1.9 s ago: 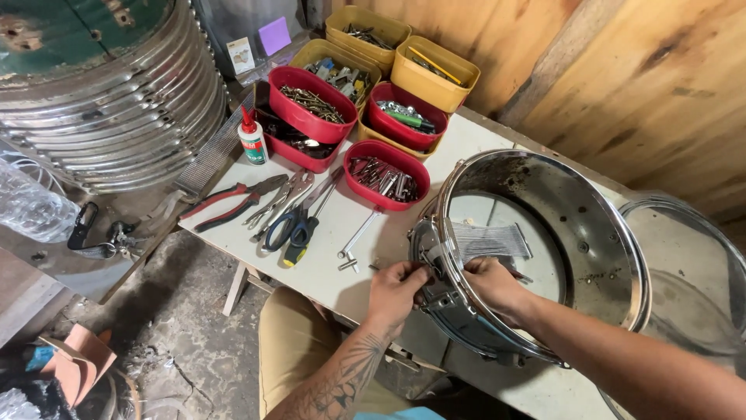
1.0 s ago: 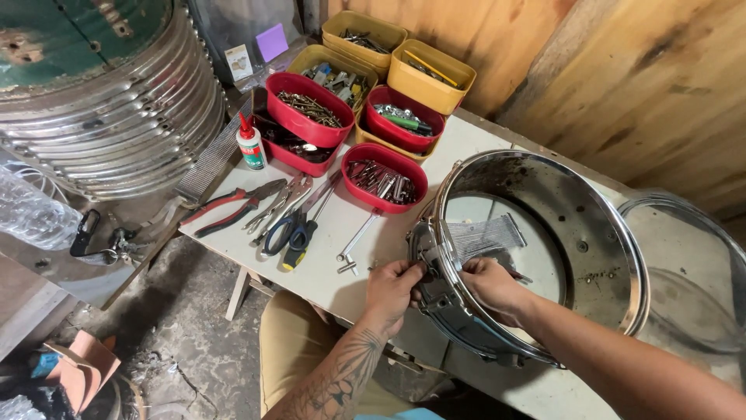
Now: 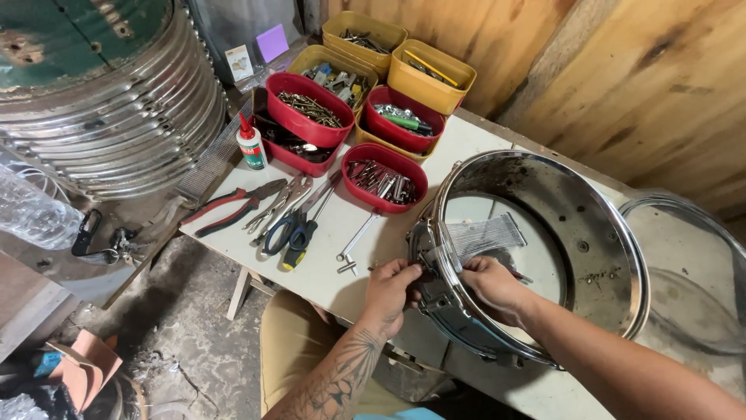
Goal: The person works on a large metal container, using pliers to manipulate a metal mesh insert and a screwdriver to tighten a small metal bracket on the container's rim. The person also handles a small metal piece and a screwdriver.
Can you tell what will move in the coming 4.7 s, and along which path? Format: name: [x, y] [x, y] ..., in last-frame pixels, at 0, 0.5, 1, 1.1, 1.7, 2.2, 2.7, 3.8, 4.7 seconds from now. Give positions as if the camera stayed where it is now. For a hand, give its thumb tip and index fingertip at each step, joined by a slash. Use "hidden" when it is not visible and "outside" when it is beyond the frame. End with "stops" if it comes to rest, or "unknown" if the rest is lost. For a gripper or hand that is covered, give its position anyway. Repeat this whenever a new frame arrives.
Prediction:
left hand: [419, 269]/[418, 273] [432, 278]/[428, 280] stops
right hand: [453, 275]/[446, 276] [460, 276]/[461, 283] [460, 276]/[459, 282] [464, 274]/[459, 280] [458, 272]/[458, 279] [457, 276]/[459, 283] [450, 277]/[454, 287] [455, 284]/[451, 288] [459, 282]/[462, 288]

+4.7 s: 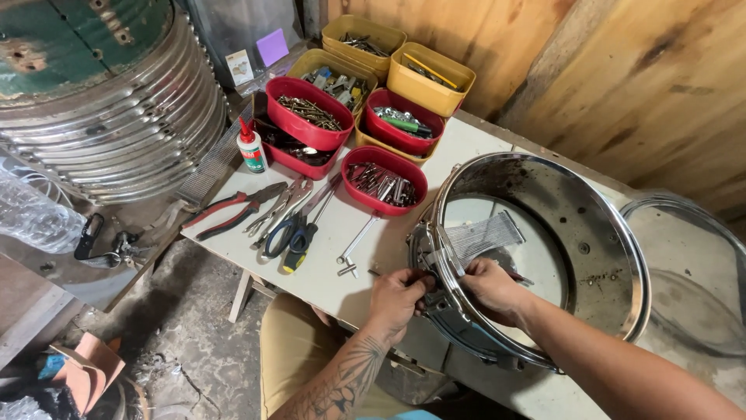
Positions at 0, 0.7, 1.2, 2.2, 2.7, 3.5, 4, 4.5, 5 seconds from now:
right hand: [459, 285]/[462, 290] [453, 283]/[458, 290] [461, 284]/[464, 292] [463, 289]/[471, 301] [464, 285]/[465, 293] [459, 282]/[469, 289] [514, 256]/[519, 257] [516, 264]/[522, 261] [545, 262]/[531, 263]

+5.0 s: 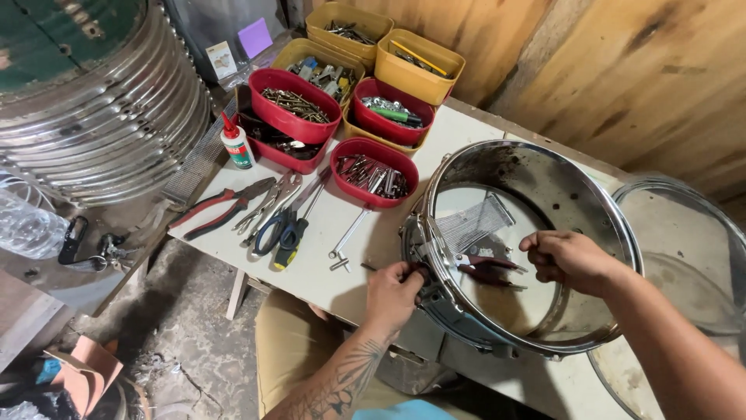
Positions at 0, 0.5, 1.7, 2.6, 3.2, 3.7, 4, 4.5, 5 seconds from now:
small chrome metal bracket: [417, 261] [418, 258] [415, 250] stops
left hand: [424, 273]/[427, 272] [417, 268]/[423, 274] [416, 258]/[410, 257] [414, 262]/[405, 252] [412, 259]/[402, 255] stops
right hand: [538, 251]/[524, 252] [516, 281]/[495, 264] [496, 361]/[491, 332] [420, 370]/[418, 343] [416, 365]/[418, 343] [404, 324]/[403, 314] [389, 311]/[407, 280] [389, 307]/[399, 296] [387, 308]/[396, 293]

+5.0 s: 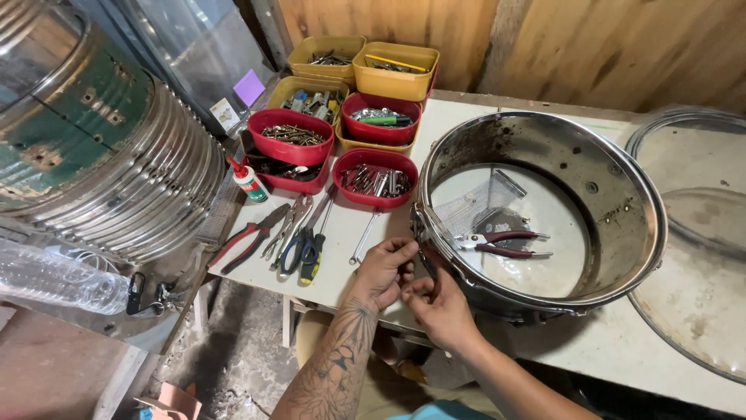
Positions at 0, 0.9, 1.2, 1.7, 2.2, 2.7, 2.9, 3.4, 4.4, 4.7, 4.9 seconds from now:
small chrome metal bracket: [418, 237] [417, 242] [417, 243] [417, 249] [418, 253] stops
right hand: [404, 294]/[411, 279] [406, 296]/[416, 257] [407, 292]/[410, 290] [422, 281]/[422, 279] [424, 260]/[422, 291] [422, 258]/[421, 285] [422, 261]/[421, 288] [422, 259]/[415, 291] [408, 275]/[422, 256] [413, 271]/[421, 257] [414, 270]/[418, 257]

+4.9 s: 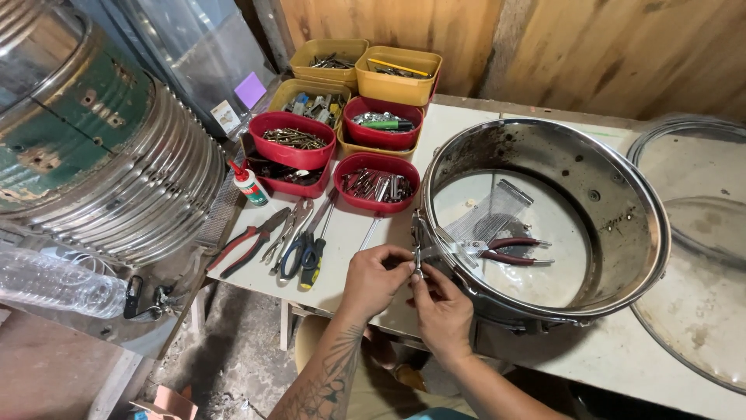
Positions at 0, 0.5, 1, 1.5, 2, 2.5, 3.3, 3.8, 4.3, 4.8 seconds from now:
left hand: [412, 264]/[413, 258] [410, 269]/[413, 258] [410, 270]/[415, 262] [410, 269]/[412, 269] [411, 274]/[412, 268] [413, 274]/[413, 274] [408, 271]/[407, 276] [405, 269]/[406, 271] [410, 268]/[413, 261] [413, 269]/[412, 269]

